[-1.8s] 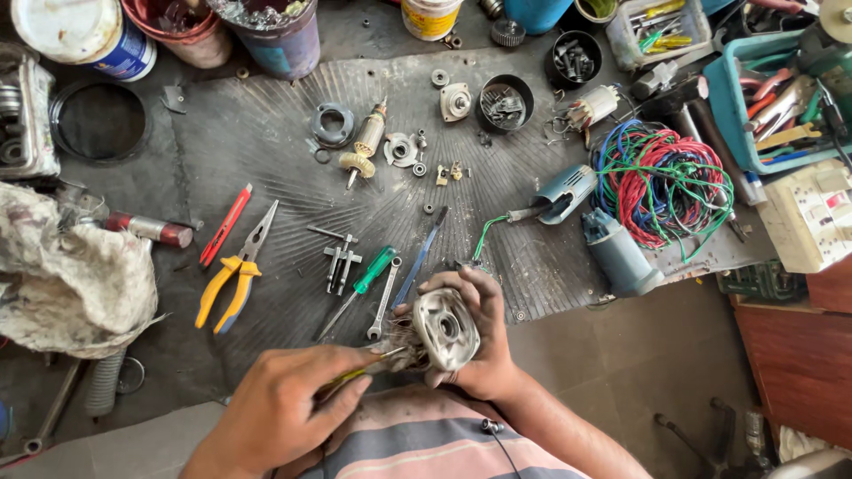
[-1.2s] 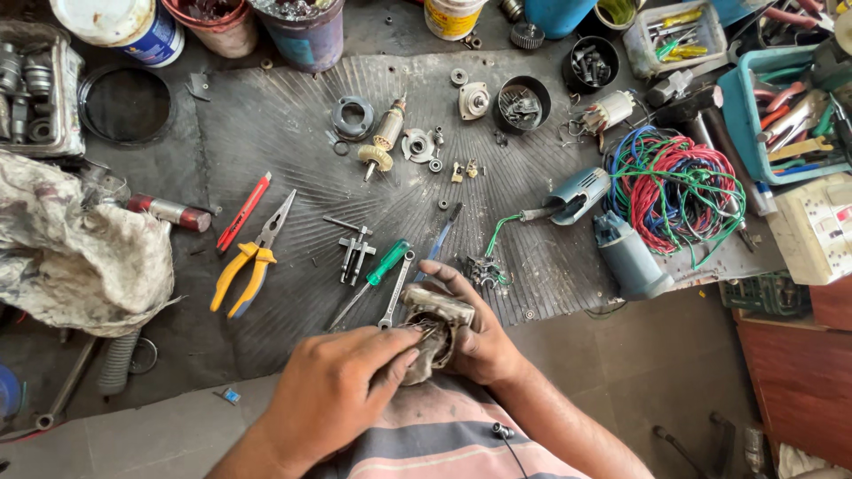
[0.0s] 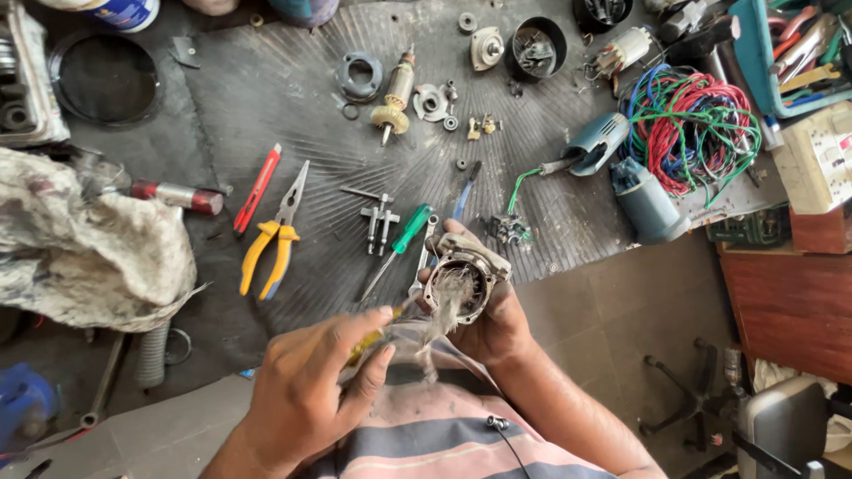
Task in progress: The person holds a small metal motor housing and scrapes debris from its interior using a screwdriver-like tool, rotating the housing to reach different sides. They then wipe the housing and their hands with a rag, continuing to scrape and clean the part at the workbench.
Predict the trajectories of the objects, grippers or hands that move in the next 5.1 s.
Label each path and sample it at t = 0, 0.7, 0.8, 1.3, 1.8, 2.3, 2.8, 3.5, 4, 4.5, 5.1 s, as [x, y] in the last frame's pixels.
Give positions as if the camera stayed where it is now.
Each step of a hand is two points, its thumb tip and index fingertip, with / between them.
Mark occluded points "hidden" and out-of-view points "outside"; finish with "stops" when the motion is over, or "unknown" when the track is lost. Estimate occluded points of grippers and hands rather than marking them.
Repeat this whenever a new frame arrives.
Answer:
small metal motor housing: [465, 279] [411, 313] [418, 319] [423, 327] [456, 281] [492, 258] [505, 253] [519, 251] [513, 247] [502, 244] [476, 234]
yellow-handled screwdriver: [375, 334] [388, 378] [382, 382] [333, 381] [415, 337] [482, 301] [468, 300] [463, 299] [460, 297] [446, 278] [433, 258]
small greasy cloth scrap: [449, 303] [422, 340] [418, 345] [417, 348] [447, 300] [491, 282] [501, 276] [510, 280] [501, 275] [503, 269] [468, 235]
left hand: [388, 350]/[380, 311] [386, 393]/[396, 357] [393, 397]/[397, 367] [351, 389]/[354, 333] [426, 313]/[424, 296] [477, 325]/[482, 302] [494, 292]/[487, 277] [492, 307]/[488, 292] [490, 285]/[493, 271] [482, 315]/[494, 288] [430, 277]/[451, 250]
right hand: [508, 299]/[453, 225] [436, 356]/[427, 250] [439, 363]/[433, 253] [494, 314]/[433, 265] [501, 241]/[457, 225] [527, 212]/[493, 211] [534, 220]/[509, 214] [557, 229]/[536, 218] [547, 228]/[529, 218] [532, 202]/[515, 198] [501, 203]/[485, 200]

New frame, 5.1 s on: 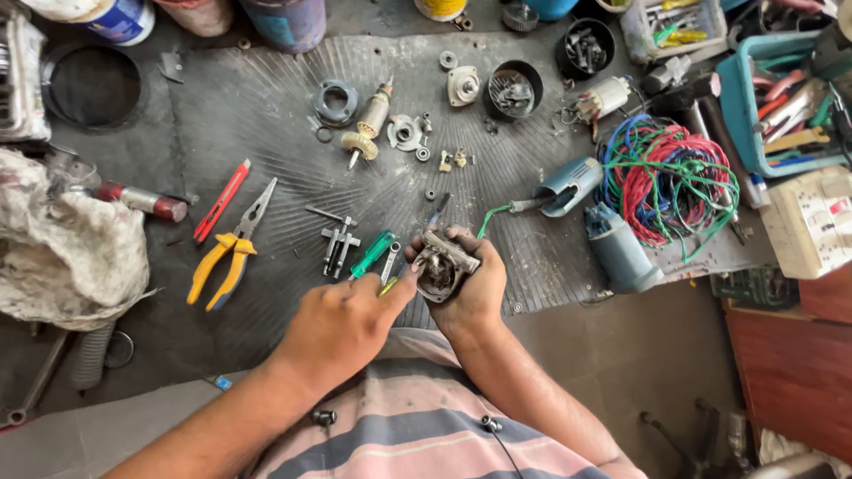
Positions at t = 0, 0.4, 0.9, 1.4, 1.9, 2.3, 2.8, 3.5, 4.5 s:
small metal motor housing: [442, 265] [451, 261] [461, 257] [459, 261] [461, 264] [460, 267] [460, 267] [458, 270] [452, 273]
yellow-handled screwdriver: [390, 285] [402, 305] [417, 291] [412, 298] [407, 300] [412, 310] [417, 306] [401, 313] [400, 321]
small greasy cloth scrap: [434, 265] [444, 272] [445, 272] [444, 278] [446, 281] [446, 285] [446, 285] [444, 289] [439, 294]
left hand: [385, 303]/[409, 278] [400, 327]/[409, 304] [409, 320]/[417, 300] [411, 312]/[410, 291] [408, 309]/[409, 288] [417, 318]/[418, 300] [418, 320]/[424, 295] [413, 317]/[418, 295] [410, 327]/[413, 309]
right hand: [470, 236]/[454, 232] [473, 228]/[455, 223] [486, 234]/[479, 226] [493, 235]/[478, 227] [495, 233]/[478, 226] [493, 233]/[473, 228] [491, 234]/[473, 229] [488, 237]/[469, 231] [477, 236]/[456, 233]

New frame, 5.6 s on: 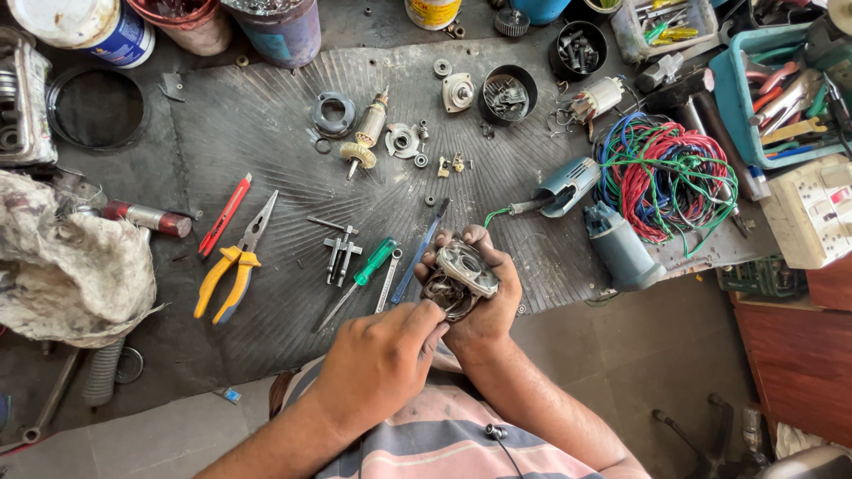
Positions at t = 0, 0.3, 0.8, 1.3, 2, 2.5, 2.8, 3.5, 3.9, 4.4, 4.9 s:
small metal motor housing: [459, 277] [466, 276] [443, 285] [439, 284] [435, 297] [420, 324] [406, 336] [424, 330] [435, 303] [443, 293] [458, 295]
yellow-handled screwdriver: [411, 325] [413, 325] [406, 330] [425, 328] [389, 357] [360, 380] [317, 369] [336, 380] [371, 354] [416, 322] [405, 334]
small greasy cloth scrap: [449, 293] [456, 288] [431, 298] [425, 297] [426, 314] [406, 357] [388, 364] [394, 377] [426, 322] [435, 311] hidden
left hand: [444, 331]/[428, 325] [423, 336]/[418, 315] [416, 341]/[412, 323] [428, 346]/[428, 315] [380, 337]/[388, 314] [381, 386]/[386, 361] [307, 399]/[325, 364] [356, 386]/[373, 365] [393, 351]/[401, 319] [403, 352]/[415, 324] [425, 338]/[419, 320]
right hand: [486, 245]/[469, 241] [495, 235]/[474, 236] [485, 234]/[450, 247] [497, 248]/[454, 247] [475, 258]/[450, 256] [458, 296]/[437, 287] [441, 300]/[424, 292] [459, 289]/[445, 285] [473, 263]/[448, 266] [478, 252]/[455, 257] [489, 271]/[469, 264]

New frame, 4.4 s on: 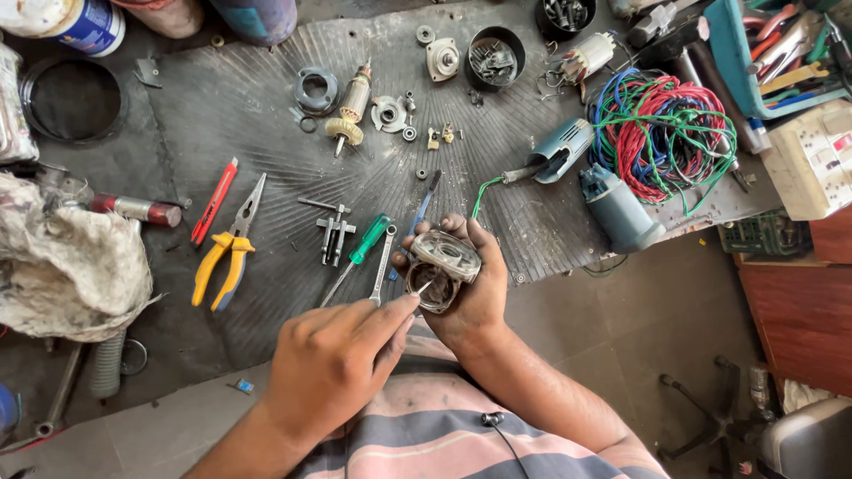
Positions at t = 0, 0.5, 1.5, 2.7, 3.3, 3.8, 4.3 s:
small metal motor housing: [441, 267] [455, 266] [472, 265] [465, 250] [474, 247] [472, 245] [468, 253]
yellow-handled screwdriver: [414, 295] [404, 308] [435, 290] [443, 263] [440, 250] [440, 258] [440, 266]
small greasy cloth scrap: [434, 286] hidden hidden hidden hidden hidden [456, 270]
left hand: [403, 326]/[412, 298] [424, 311]/[417, 293] [425, 313]/[431, 286] [439, 287]/[442, 261] [437, 279]/[433, 250] [450, 280]/[465, 246] [429, 300]/[429, 269]
right hand: [474, 224]/[450, 230] [485, 240]/[465, 234] [505, 231]/[493, 225] [484, 221]/[475, 218] [497, 210]/[485, 203] [488, 214]/[481, 210] [495, 203]/[473, 204]

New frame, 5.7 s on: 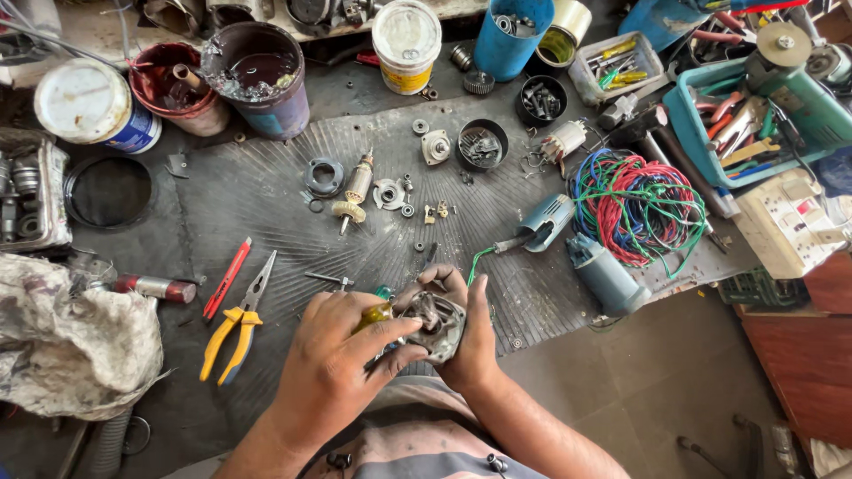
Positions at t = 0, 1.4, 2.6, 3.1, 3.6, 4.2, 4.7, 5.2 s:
small metal motor housing: [435, 326] [449, 314] [469, 305] [449, 327] [425, 348] [386, 368] [375, 381] [378, 376]
yellow-handled screwdriver: [381, 313] [417, 327] hidden [403, 401] [370, 426] hidden hidden hidden
small greasy cloth scrap: [426, 310] hidden [357, 360] [427, 317] [418, 352] [373, 375] [366, 393] [365, 394]
left hand: [420, 359]/[414, 319] [428, 360]/[438, 329] [350, 398]/[359, 375] [409, 368]/[417, 354] [394, 406]/[388, 376] [331, 434]/[335, 399] [312, 448]/[309, 418] [339, 430]/[342, 418]
right hand: [489, 278]/[428, 281] [479, 266]/[440, 274] [506, 258]/[472, 265] [481, 277]/[444, 286] [463, 294]/[422, 302] [436, 312]/[386, 314] [434, 332]/[384, 330] [420, 344]/[390, 342]

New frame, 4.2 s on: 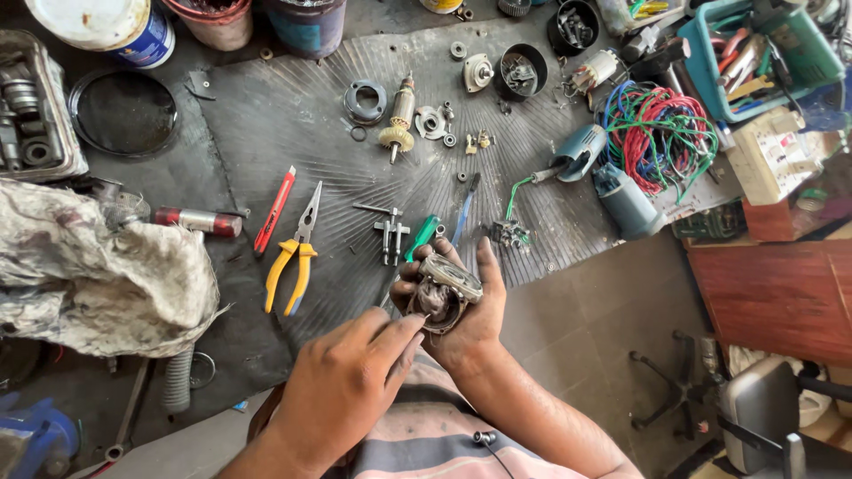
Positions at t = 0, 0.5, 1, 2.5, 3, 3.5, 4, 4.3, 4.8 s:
small metal motor housing: [443, 293] [434, 305] [439, 300] [466, 295] [454, 299] [493, 296] [477, 295] [488, 308] [496, 318]
yellow-handled screwdriver: hidden hidden hidden hidden hidden [430, 316] [439, 305] [348, 254] [327, 257]
large stained white rag: [102, 274] [102, 274] [102, 274] [102, 274] [102, 274] [102, 274] [102, 274] [102, 274] [77, 261]
small greasy cloth scrap: [431, 301] [427, 317] [427, 317] hidden hidden [431, 343] hidden hidden hidden
left hand: [414, 351]/[415, 320] [402, 364]/[397, 337] [413, 349]/[418, 338] [439, 353]/[437, 336] [430, 354]/[438, 341] [422, 344]/[417, 326] [417, 338]/[428, 317] [360, 294]/[354, 265] [191, 347]/[165, 306]
right hand: [488, 239]/[442, 242] [489, 257]/[443, 257] [478, 268]/[450, 268] [511, 255]/[477, 253] [494, 272]/[468, 272] [528, 251]/[504, 252] [522, 262]/[492, 262] [531, 282]/[503, 276] [535, 281]/[503, 280]

